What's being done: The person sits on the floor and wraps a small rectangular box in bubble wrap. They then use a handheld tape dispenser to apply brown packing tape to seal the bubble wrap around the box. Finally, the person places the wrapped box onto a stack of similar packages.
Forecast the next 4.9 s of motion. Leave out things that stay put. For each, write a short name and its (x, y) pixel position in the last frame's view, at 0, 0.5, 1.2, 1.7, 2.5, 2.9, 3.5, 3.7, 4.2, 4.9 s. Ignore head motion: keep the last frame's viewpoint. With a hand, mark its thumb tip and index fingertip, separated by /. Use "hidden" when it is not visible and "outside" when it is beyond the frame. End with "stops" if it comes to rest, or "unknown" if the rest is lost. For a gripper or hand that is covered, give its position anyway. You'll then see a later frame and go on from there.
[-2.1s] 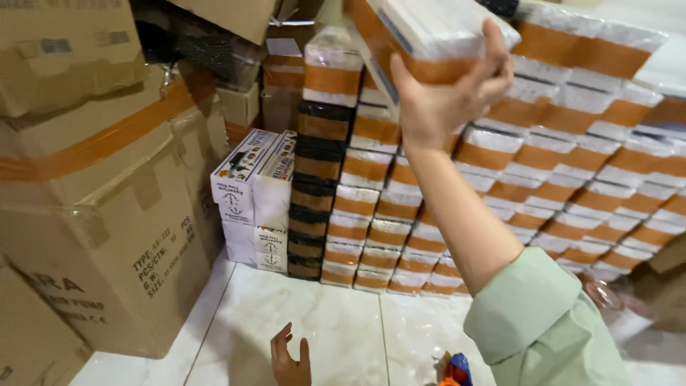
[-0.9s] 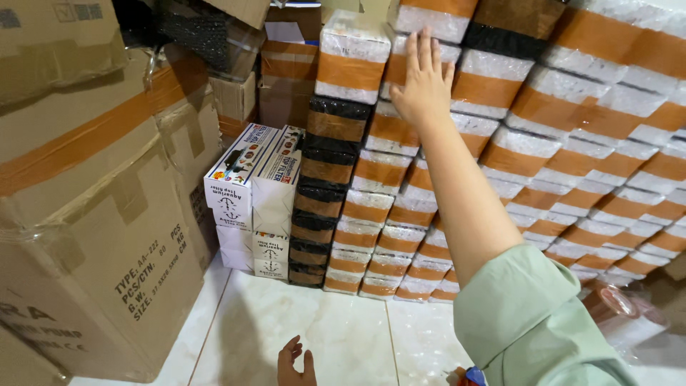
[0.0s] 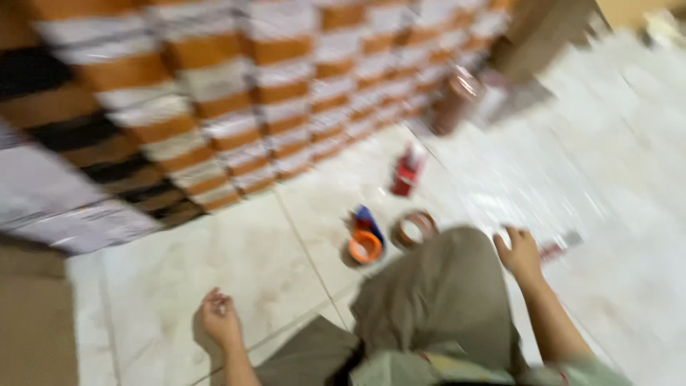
clear bubble wrap sheet: (514, 182) (514, 182) (525, 185) (522, 182) (512, 178) (533, 197) (296, 233) (242, 261) (260, 288) (261, 293)
red utility knife: (558, 247) (559, 232) (578, 257) (569, 246) (549, 235) (549, 235) (549, 235) (549, 235) (549, 235) hidden
left hand: (227, 298)/(220, 294) (295, 263)/(291, 256) (534, 266)/(539, 246) (528, 230)/(529, 231) (551, 248)/(558, 249) (517, 201)/(485, 194) (237, 300)/(195, 286) (222, 353)/(189, 353) (271, 352)/(249, 334) (267, 343)/(256, 329)
right hand: (496, 235)/(503, 225) (526, 240)/(546, 243) (547, 261)/(571, 265) (548, 250)/(572, 255) (556, 242)/(572, 234) (592, 256)/(599, 208) (429, 258)/(408, 231) (362, 267)/(337, 251) (353, 257)/(337, 247) (281, 287)/(279, 274)

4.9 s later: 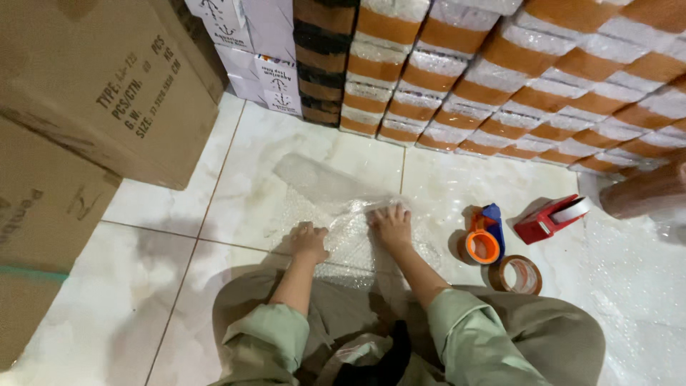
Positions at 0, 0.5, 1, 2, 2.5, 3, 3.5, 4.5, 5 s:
clear bubble wrap sheet: (348, 214) (361, 208) (356, 207) (357, 210) (366, 201) (362, 249) stops
white and blue aquarium filter box: (268, 26) (268, 26) (268, 26) (268, 26) (268, 26) outside outside (364, 214) (384, 212)
left hand: (326, 254)/(325, 236) (328, 234)/(319, 212) (329, 229)/(316, 217) (334, 224)/(319, 214) (339, 216)/(323, 204) (337, 205)/(327, 195) (330, 195)/(322, 186) (293, 184)/(281, 189) (313, 202)/(317, 201)
right hand: (369, 225)/(374, 213) (439, 187)/(441, 168) (410, 168)/(418, 158) (424, 163)/(435, 148) (266, 53)/(251, 22) (280, 34)/outside (269, 61)/(204, 27) (417, 256)/(453, 202) (436, 243)/(450, 209)

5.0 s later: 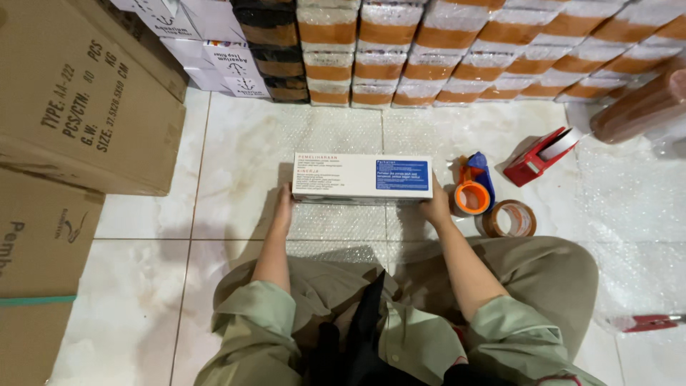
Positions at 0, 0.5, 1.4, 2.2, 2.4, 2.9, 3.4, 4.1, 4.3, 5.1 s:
clear bubble wrap sheet: (354, 220) (354, 220) (354, 220) (355, 211) (358, 212) (358, 201) (363, 199) (366, 197) (368, 192) (371, 203)
white and blue aquarium filter box: (362, 178) (362, 175) (359, 175) (361, 176) (361, 176) (361, 176) (370, 212) (378, 215) stops
left hand: (286, 181)/(294, 179) (299, 187)/(297, 192) (293, 186)/(297, 186) (340, 253)/(339, 235) (329, 244)/(334, 236) (300, 240)/(307, 235) (373, 227)/(358, 224) (346, 179)/(343, 176) (340, 174)/(336, 156) (353, 194)/(359, 188)
right hand: (420, 201)/(430, 164) (426, 177)/(417, 173) (433, 178)/(426, 173) (377, 242)/(370, 236) (388, 241)/(379, 242) (399, 223)/(399, 222) (396, 221)/(395, 206) (362, 227)/(370, 199) (362, 225)/(369, 197) (361, 224)/(361, 176)

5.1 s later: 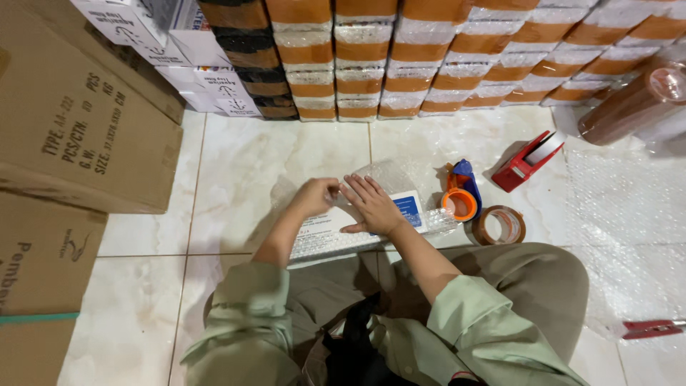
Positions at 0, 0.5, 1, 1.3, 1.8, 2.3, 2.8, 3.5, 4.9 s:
clear bubble wrap sheet: (354, 212) (346, 223) stops
left hand: (331, 205)/(336, 198) (297, 219)/(307, 216) (324, 226)/(324, 206) (353, 238)/(348, 226) (349, 233)/(346, 226) (352, 223)/(351, 225) (347, 230)/(348, 231) (258, 236)/(266, 234) (358, 232)/(360, 221)
right hand: (339, 233)/(336, 186) (343, 233)/(353, 209) (343, 233)/(356, 215) (345, 231)/(350, 212) (462, 191)/(457, 189) (357, 254)/(348, 238) (357, 231)/(355, 222) (357, 230)/(361, 234) (399, 227)/(394, 227)

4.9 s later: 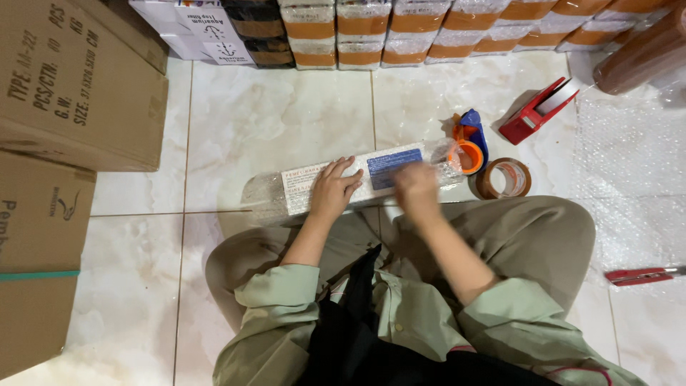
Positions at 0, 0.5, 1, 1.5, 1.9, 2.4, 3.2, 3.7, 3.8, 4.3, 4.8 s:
clear bubble wrap sheet: (352, 180) (351, 180) (353, 179) (352, 178) (354, 177) (355, 178) (354, 179) (352, 180) (351, 179) (352, 180) (323, 174)
white and blue aquarium filter box: (356, 179) (356, 179) (357, 178) (356, 177) (356, 176) (357, 177) (359, 177) (356, 179) (354, 178) (358, 178) (334, 173)
left hand: (361, 184)/(363, 174) (355, 181)/(358, 181) (350, 191)/(360, 182) (349, 188)/(359, 186) (349, 187)/(361, 183) (350, 187)/(359, 186) (350, 190)/(350, 184) (345, 186)/(351, 170) (346, 186)/(352, 167) (287, 174)/(279, 160) (299, 215)/(265, 207)
right hand: (403, 179)/(398, 179) (361, 204)/(354, 193) (425, 147)/(421, 139) (526, 120)/(530, 122) (543, 111)/(534, 119) (522, 132)/(520, 130) (351, 174)/(356, 181) (353, 179)/(359, 175) (355, 184)/(359, 178) (316, 217)/(304, 171) (344, 210)/(365, 139)

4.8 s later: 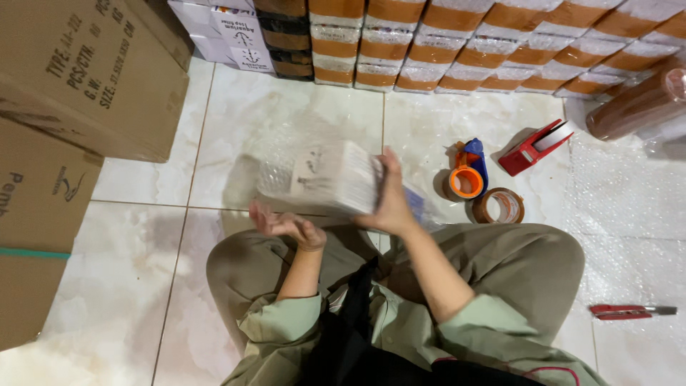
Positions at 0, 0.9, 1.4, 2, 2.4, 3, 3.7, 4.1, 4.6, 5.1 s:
clear bubble wrap sheet: (338, 182) (407, 169) (411, 167) (419, 174) (422, 180) (424, 180) (440, 196) (438, 196) (442, 198) (436, 191)
white and blue aquarium filter box: (348, 182) (407, 175) (411, 173) (419, 174) (422, 180) (424, 180) (440, 196) (438, 196) (442, 198) (436, 191)
left hand: (310, 218)/(278, 207) (419, 189)/(411, 171) (414, 178)/(402, 155) (420, 177)/(426, 126) (427, 169)/(445, 148) (427, 187)/(432, 177) (443, 205)/(462, 202) (437, 204)/(457, 204) (442, 208)/(458, 212) (442, 212)/(451, 224)
right hand: (354, 219)/(381, 154) (432, 170)/(435, 169) (428, 168)/(437, 137) (436, 168)/(423, 154) (426, 175)/(424, 172) (435, 171)/(444, 159) (535, 153)/(531, 157) (521, 160)/(524, 164) (502, 133)/(500, 135) (444, 193)/(460, 209)

